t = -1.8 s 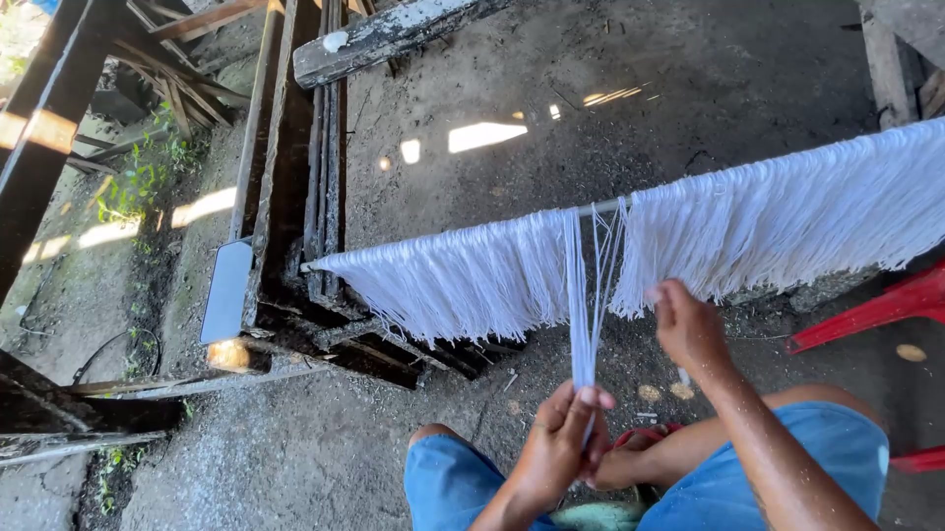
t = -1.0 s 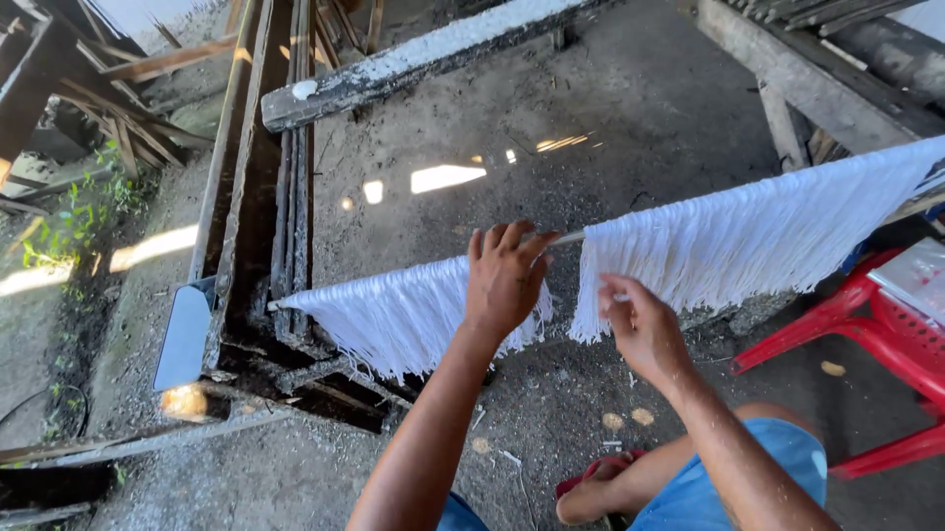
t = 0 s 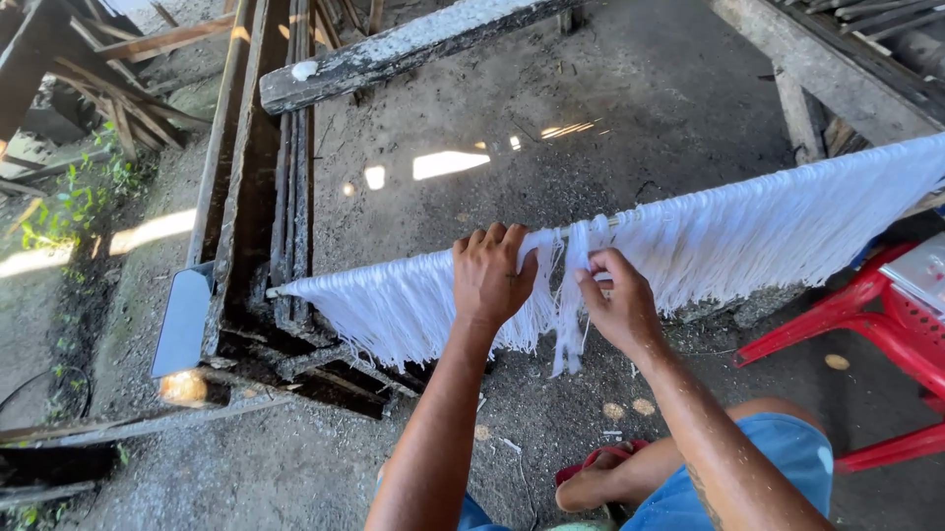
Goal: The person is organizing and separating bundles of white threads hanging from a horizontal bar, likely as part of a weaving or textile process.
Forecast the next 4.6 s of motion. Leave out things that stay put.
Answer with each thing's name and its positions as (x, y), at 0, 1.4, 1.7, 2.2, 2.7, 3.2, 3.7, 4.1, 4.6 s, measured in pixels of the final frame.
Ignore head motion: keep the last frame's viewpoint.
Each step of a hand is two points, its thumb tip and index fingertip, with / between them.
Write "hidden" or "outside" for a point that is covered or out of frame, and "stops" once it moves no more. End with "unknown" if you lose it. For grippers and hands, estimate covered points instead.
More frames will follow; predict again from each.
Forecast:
white thread bundle: (576, 288) (587, 308) (584, 310) (588, 309) (594, 302) (569, 308) (586, 308) (599, 296) hidden
left hand: (532, 259)/(523, 238) (583, 333)/(585, 325) (577, 350)/(584, 356) (567, 355)/(563, 354) (535, 353)/(538, 358) (552, 357)/(551, 358) (523, 336)/(528, 338) (582, 447)/(590, 451) (477, 263)/(481, 239)
right hand: (575, 274)/(588, 274) (590, 342)/(590, 320) (573, 344)/(574, 344) (573, 342)/(568, 334) (606, 330)/(605, 339) (549, 340)/(553, 347) (577, 334)/(575, 341) (615, 368)/(626, 363) (498, 302)/(479, 262)

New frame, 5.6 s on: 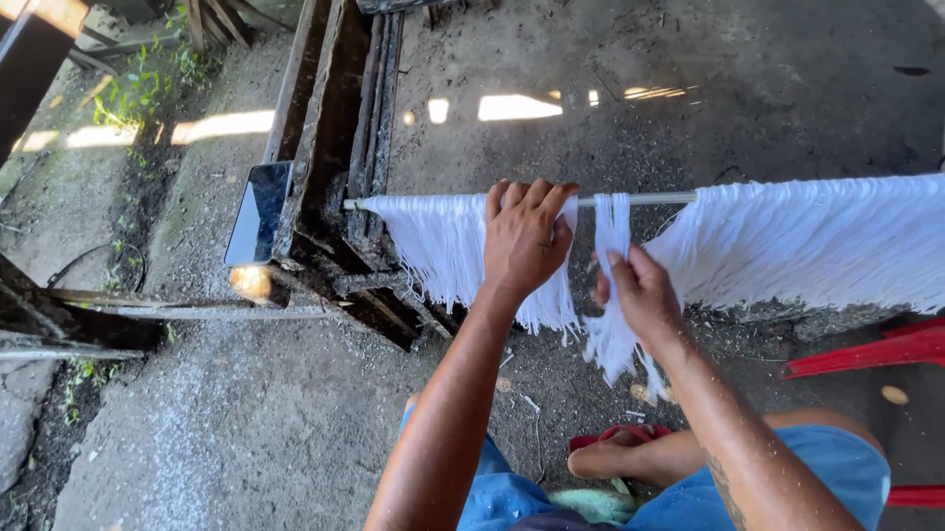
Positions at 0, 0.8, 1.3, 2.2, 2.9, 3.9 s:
white thread bundle: (613, 273) (595, 296) (591, 287) (580, 299) (593, 297) (637, 292)
left hand: (559, 224)/(575, 190) (615, 328)/(614, 329) (588, 324)/(596, 326) (576, 337)/(579, 333) (576, 341)/(574, 351) (563, 346)/(561, 353)
right hand: (614, 253)/(598, 258) (609, 339)/(596, 324) (639, 316)/(631, 320) (660, 309)/(645, 313) (648, 321)/(648, 325) (641, 325)/(625, 322)

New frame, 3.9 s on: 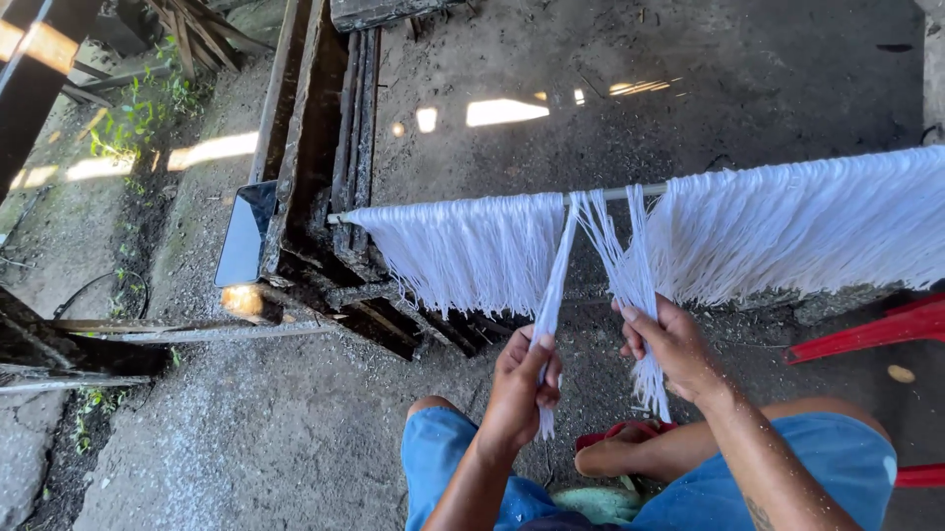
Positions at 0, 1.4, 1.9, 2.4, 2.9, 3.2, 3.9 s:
white thread bundle: (623, 280) (600, 286) (587, 278) (614, 262) (658, 251) hidden hidden
left hand: (550, 338)/(548, 345) (580, 372)/(575, 379) (587, 389)/(593, 431) (575, 391)/(582, 423) (505, 288)/(504, 277) (547, 201)/(547, 181) (554, 213)/(547, 181)
right hand: (627, 312)/(612, 310) (586, 343)/(568, 341) (604, 334)/(596, 334) (630, 293)/(617, 294) (693, 354)/(709, 334) (574, 218)/(574, 201) (598, 308)/(586, 314)

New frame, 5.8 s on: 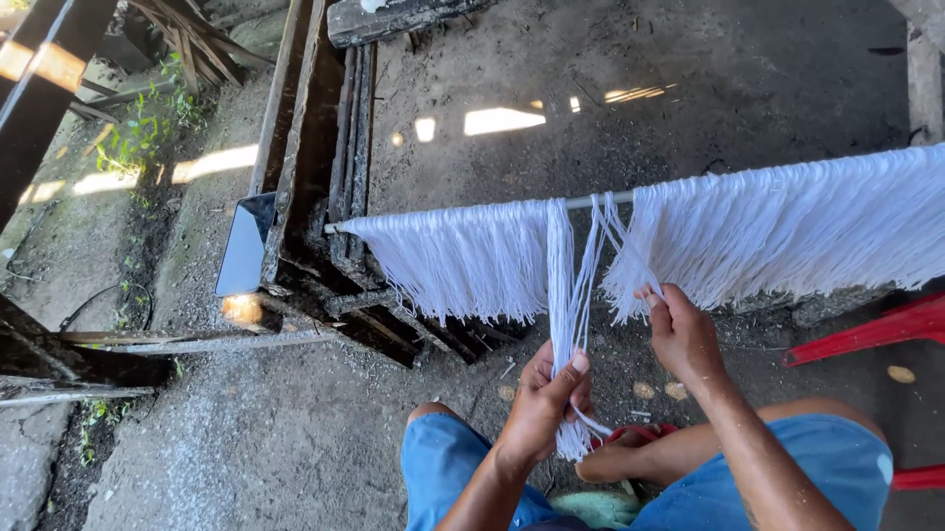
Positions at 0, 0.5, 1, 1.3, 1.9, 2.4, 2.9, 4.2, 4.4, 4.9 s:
white thread bundle: (570, 302) (581, 289) (584, 286) (610, 280) (631, 279) (603, 286) (614, 286) (629, 279) (609, 308) (625, 245)
left hand: (585, 360)/(578, 368) (556, 325)/(561, 328) (584, 333)/(582, 345) (534, 327)/(536, 322) (535, 345)/(534, 357) (540, 336)/(546, 347) (541, 330)/(549, 331) (557, 373)/(569, 393) (574, 394)/(582, 413) (532, 211)/(535, 191)
right hand: (654, 301)/(643, 294) (612, 309)/(605, 315) (572, 314)/(575, 316) (624, 310)/(617, 306) (628, 306)/(613, 306) (572, 326)/(571, 325) (588, 320)/(590, 323) (615, 305)/(599, 310) (580, 351)/(589, 385) (563, 269)/(561, 252)

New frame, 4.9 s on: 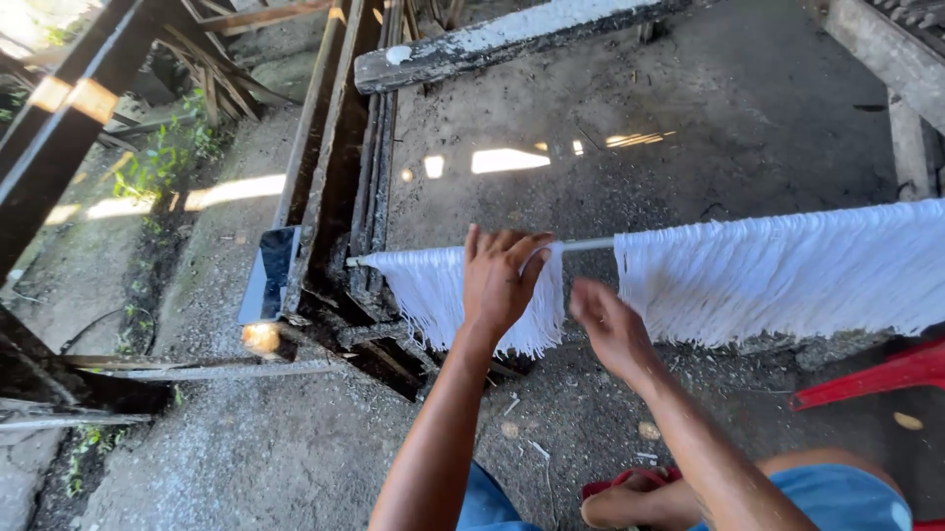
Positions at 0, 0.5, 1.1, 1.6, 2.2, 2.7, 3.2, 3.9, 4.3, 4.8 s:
white thread bundle: hidden (585, 295) (607, 288) (623, 306) (623, 320) (620, 333) (617, 330) (596, 336) (600, 324) (604, 323)
left hand: (548, 253)/(551, 235) (553, 256)/(545, 241) (560, 251)/(537, 245) (548, 263)/(535, 241) (620, 357)/(617, 356) (635, 387)/(623, 394) (640, 380)/(622, 389) (598, 397)/(602, 404) (598, 357)/(601, 373) (593, 370)/(590, 374)
right hand: (576, 309)/(573, 292) (587, 249)/(588, 257) (589, 251)/(604, 259) (609, 309)/(594, 325) (604, 456)/(610, 446) (624, 365)/(623, 376) (624, 370)/(618, 372) (626, 371)/(623, 379) (600, 359)/(597, 357) (609, 358)/(608, 356)

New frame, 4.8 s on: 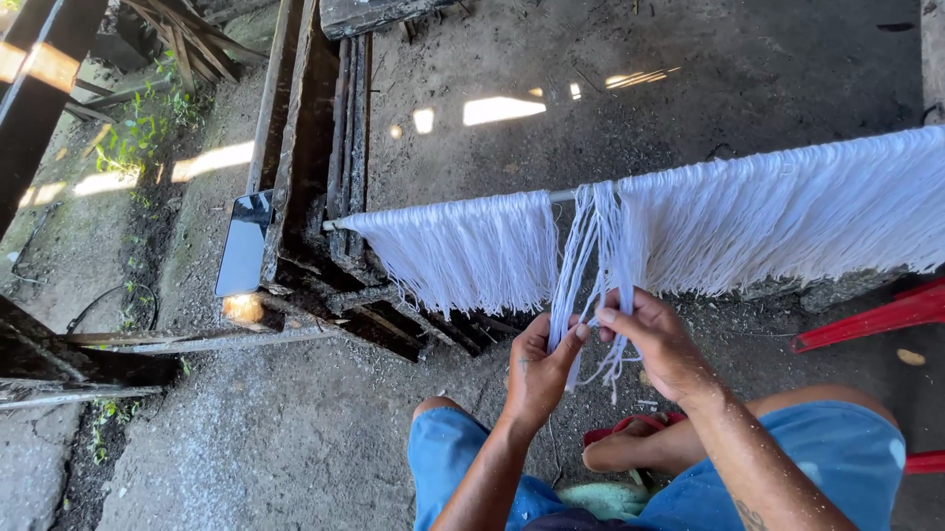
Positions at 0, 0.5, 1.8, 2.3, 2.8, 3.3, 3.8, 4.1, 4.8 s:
white thread bundle: (595, 277) (588, 282) (605, 277) (602, 275) (598, 273) (610, 272) (628, 269) (586, 274) (608, 269)
left hand: (585, 327)/(582, 331) (595, 332)/(591, 341) (601, 330)/(592, 339) (588, 340)/(589, 353) (580, 329)/(573, 343) (575, 337)/(571, 341) (569, 346)/(565, 356) (578, 336)/(583, 336) (561, 341)/(563, 342)
right hand: (601, 314)/(601, 312) (610, 294)/(597, 296) (610, 307)/(600, 312) (626, 292)/(628, 291) (591, 309)/(594, 317) (614, 310)/(596, 313) (628, 302)/(629, 311) (573, 316)/(566, 313) (601, 303)/(602, 309)

